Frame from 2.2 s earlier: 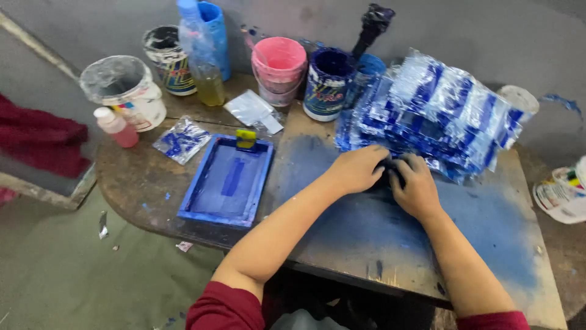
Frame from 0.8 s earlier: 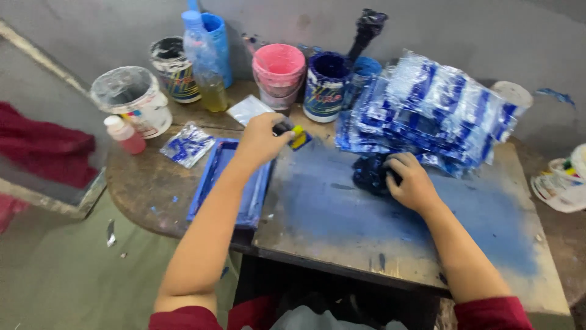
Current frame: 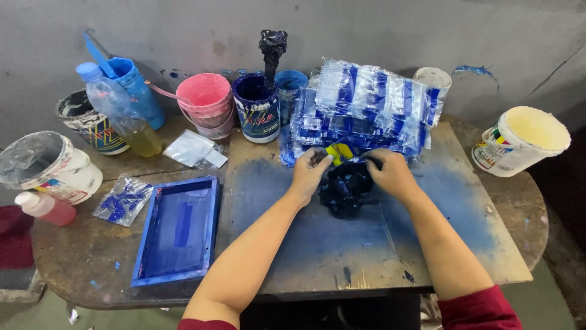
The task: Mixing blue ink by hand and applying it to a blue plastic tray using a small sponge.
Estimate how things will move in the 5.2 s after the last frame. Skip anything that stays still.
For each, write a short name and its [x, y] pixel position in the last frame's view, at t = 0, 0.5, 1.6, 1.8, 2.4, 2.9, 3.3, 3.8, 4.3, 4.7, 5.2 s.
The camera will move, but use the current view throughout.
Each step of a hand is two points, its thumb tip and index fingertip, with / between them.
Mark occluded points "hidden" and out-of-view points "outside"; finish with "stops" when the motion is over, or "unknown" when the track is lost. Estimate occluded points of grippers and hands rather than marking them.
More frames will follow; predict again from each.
small yellow squeegee: [339, 153] [334, 154] [302, 157] [260, 182] [200, 207] [228, 196] [246, 200] [242, 202] [230, 214] [231, 223] [243, 223]
blue tray-like screen frame: [178, 230] [178, 230] [178, 230] [178, 230] [178, 230] [178, 230] [200, 211] [205, 205] [212, 203] [216, 201] [230, 195]
left hand: [331, 156]/[330, 152] [326, 157]/[325, 153] [306, 167]/[300, 166] [270, 187]/[263, 191] [217, 216]/[212, 215] [155, 278]/[120, 277] [204, 267]/[174, 261] [221, 257]/[218, 259] [239, 253]/[234, 256] [241, 248]/[238, 252] [243, 236]/[240, 247]
right hand: [368, 162]/[363, 158] [371, 168]/[369, 166] [332, 177]/[325, 174] [288, 199]/[284, 195] [230, 206]/[228, 206] [249, 196]/[247, 197] [265, 190]/[262, 187] [258, 198]/[259, 190] [254, 213]/[248, 210] [254, 227]/[254, 227] [264, 230]/[265, 230]

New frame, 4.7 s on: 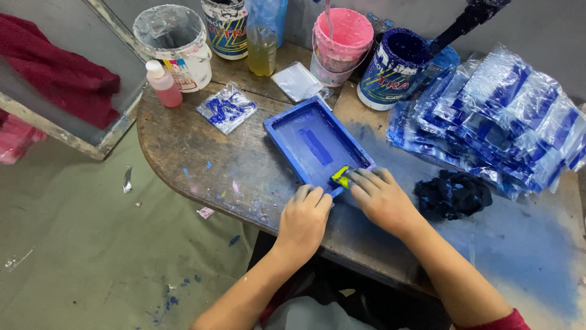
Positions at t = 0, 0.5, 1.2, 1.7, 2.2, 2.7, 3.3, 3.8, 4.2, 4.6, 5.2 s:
small yellow squeegee: [341, 177] [352, 182] [360, 188] [402, 181] [408, 174] [414, 176] [470, 179] [458, 154] [446, 139] [444, 146] [448, 150]
blue tray-like screen frame: [319, 148] [335, 148] [335, 148] [331, 148] [296, 152] [288, 146] stops
dark ink-stained rag: [452, 194] [452, 194] [452, 194] [452, 194] [452, 194] [452, 194] [452, 194] [452, 194] [453, 197] [455, 206] [443, 205]
left hand: [331, 203]/[326, 205] [338, 194]/[331, 202] [337, 189]/[328, 207] [334, 200]/[328, 204] [266, 200]/[258, 199] [360, 199]/[352, 194] [458, 175]/[475, 157] [449, 153]/[447, 142] [438, 145]/[436, 133] [436, 151]/[436, 141] [440, 156]/[442, 144]
right hand: [352, 190]/[351, 189] [362, 197]/[360, 197] [381, 202]/[365, 195] [413, 181]/[416, 180] [422, 178]/[424, 175] [425, 177]/[430, 171] [474, 174]/[486, 147] [503, 175]/[497, 167] [475, 192]/[466, 180] [500, 222]/[491, 215] [476, 221]/[476, 213]

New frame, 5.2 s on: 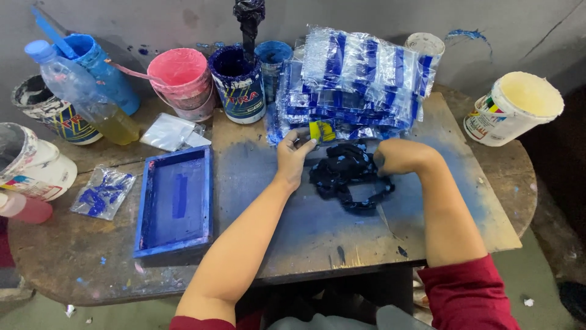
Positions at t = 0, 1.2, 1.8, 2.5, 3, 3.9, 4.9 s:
small yellow squeegee: [321, 131] [327, 132] [330, 135] [332, 139] [333, 143] [339, 148] [339, 151]
dark ink-stained rag: [350, 176] [357, 159] [354, 159] [351, 159] [347, 166] [347, 169] [346, 173]
left hand: [317, 140]/[314, 129] [322, 141]/[320, 131] [326, 144]/[323, 133] [329, 146]/[326, 138] [326, 143]/[327, 141] [333, 148]/[333, 144] [333, 149]/[333, 147]
right hand: [378, 177]/[379, 169] [393, 123]/[390, 125] [381, 135]/[376, 116] [374, 124]/[372, 114] [349, 130]/[344, 125] [350, 135]/[343, 132] [350, 143]/[347, 144]

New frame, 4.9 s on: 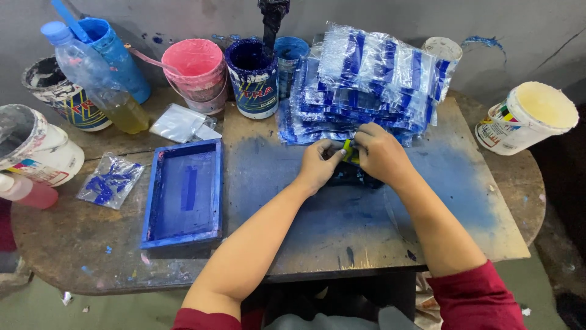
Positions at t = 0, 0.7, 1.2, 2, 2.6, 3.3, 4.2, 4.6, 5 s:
dark ink-stained rag: [355, 173] [352, 173] [350, 174] [352, 174] [366, 165] [368, 166] [367, 169] [369, 169] [365, 173]
right hand: [361, 144]/[358, 145] [358, 152]/[351, 147] [355, 161]/[343, 158] [366, 163]/[357, 168] [384, 154]/[379, 153] [384, 147]/[379, 144] [364, 151]/[359, 142] [372, 149]/[370, 142] [359, 157]/[358, 148]

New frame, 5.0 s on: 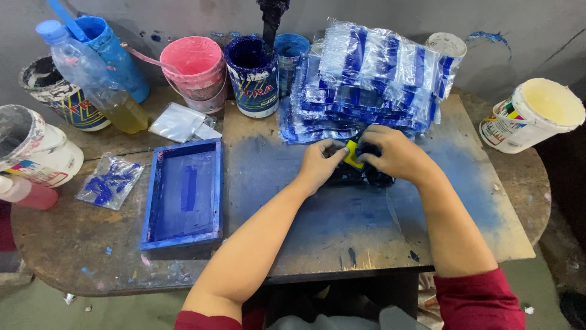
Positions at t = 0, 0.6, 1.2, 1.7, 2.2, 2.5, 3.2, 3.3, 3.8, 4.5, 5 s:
right hand: [361, 156]/[359, 147] [358, 163]/[354, 156] [363, 149]/[361, 146] [370, 155]/[366, 139] [374, 157]/[368, 141] [377, 161]/[369, 146] [367, 154]/[360, 144] [370, 156]/[360, 144] [370, 158]/[365, 151] [379, 150]/[371, 138] [369, 156]/[358, 150]

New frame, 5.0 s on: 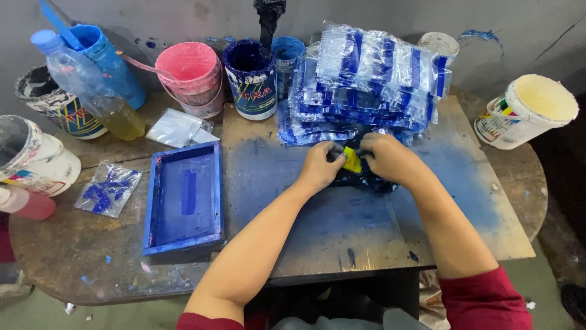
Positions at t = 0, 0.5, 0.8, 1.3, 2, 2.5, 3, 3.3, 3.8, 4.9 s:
right hand: [367, 156]/[356, 150] [369, 153]/[356, 146] [366, 152]/[355, 144] [365, 156]/[355, 154] [356, 171]/[344, 169] [370, 175]/[363, 178] [372, 158]/[361, 151] [366, 159]/[360, 155] [370, 160]/[358, 151] [370, 150]/[366, 133]

